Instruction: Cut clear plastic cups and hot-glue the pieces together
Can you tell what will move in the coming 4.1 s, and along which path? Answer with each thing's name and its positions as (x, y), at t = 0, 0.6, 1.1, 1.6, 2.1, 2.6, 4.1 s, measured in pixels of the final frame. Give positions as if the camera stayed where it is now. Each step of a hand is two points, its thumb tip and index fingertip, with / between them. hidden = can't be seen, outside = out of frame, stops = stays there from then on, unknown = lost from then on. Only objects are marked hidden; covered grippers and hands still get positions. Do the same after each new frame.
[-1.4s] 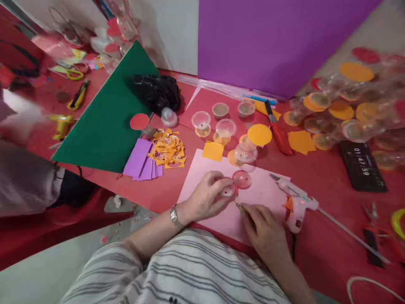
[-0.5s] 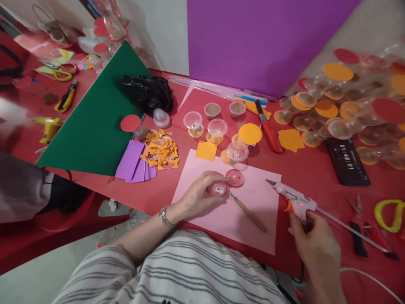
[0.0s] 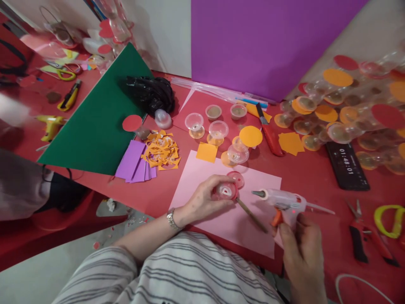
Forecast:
pink hot glue gun: (288, 204) (270, 202) (271, 202) (271, 204) stops
right hand: (278, 222)/(285, 217) (261, 218)/(270, 217) (261, 217)/(269, 216) (261, 218)/(270, 218) (260, 219)/(269, 219) (261, 218)/(270, 219) (259, 218)/(267, 218)

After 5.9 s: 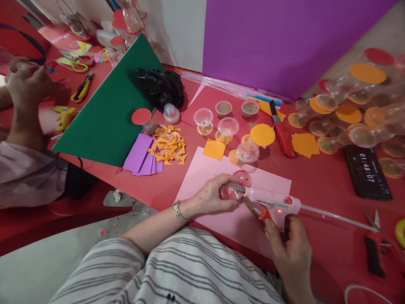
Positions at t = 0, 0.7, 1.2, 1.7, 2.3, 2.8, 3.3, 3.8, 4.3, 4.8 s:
pink hot glue gun: (277, 203) (313, 199) stops
craft knife with olive-brown handle: (255, 213) (255, 213) (255, 213) (251, 210) (235, 212) (233, 211) (232, 208) (231, 208) (233, 210) (236, 206)
round clear plastic cup piece: (232, 192) (222, 193) (219, 191) (223, 190) stops
left hand: (239, 205)/(244, 185) (227, 204)/(226, 186) (215, 202)/(225, 180) (226, 201)/(226, 186) (224, 197)/(228, 185) stops
right hand: (265, 219)/(275, 219) (303, 209)/(314, 208) (274, 216)/(276, 206) (251, 213)/(248, 205) (234, 211)/(225, 212) (232, 208)/(225, 212) (231, 206)/(225, 211) (231, 206)/(225, 210) (231, 204)/(224, 205) (236, 207)/(228, 199)

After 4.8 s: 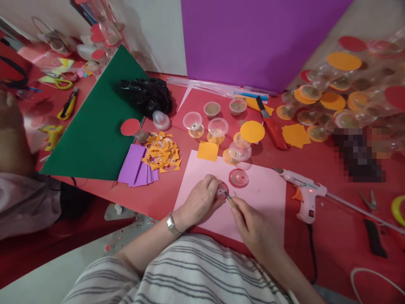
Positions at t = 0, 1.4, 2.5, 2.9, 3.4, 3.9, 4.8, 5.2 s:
right hand: (236, 207)/(227, 200) (233, 205)/(225, 202) (237, 211)/(229, 211) (236, 210)/(228, 210) (234, 206)/(226, 204) (238, 212)/(229, 207) (239, 210)/(230, 206) (238, 207)/(228, 201)

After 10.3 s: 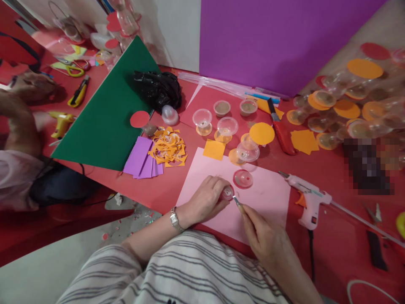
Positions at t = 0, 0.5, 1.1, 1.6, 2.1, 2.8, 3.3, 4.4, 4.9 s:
right hand: (243, 217)/(235, 206) (242, 210)/(233, 202) (237, 208)/(232, 196) (243, 214)/(234, 206) (241, 206)/(234, 202) (245, 214)/(238, 204) (242, 208)/(234, 201) (243, 213)/(233, 204) (240, 209)/(233, 200)

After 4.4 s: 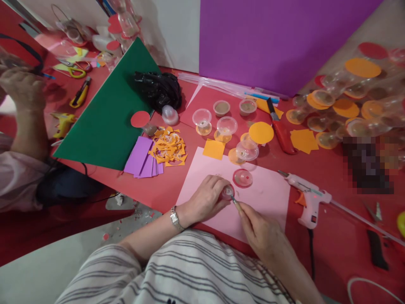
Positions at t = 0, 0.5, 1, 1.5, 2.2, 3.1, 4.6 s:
craft knife with olive-brown handle: (241, 212) (240, 210) (238, 208) (240, 211) (239, 208) (242, 211) (249, 206)
right hand: (243, 212)/(233, 204) (239, 208)/(233, 199) (238, 209)/(234, 198) (241, 211)/(233, 202) (238, 207)/(231, 198) (243, 210)/(234, 203) (249, 209)/(241, 202)

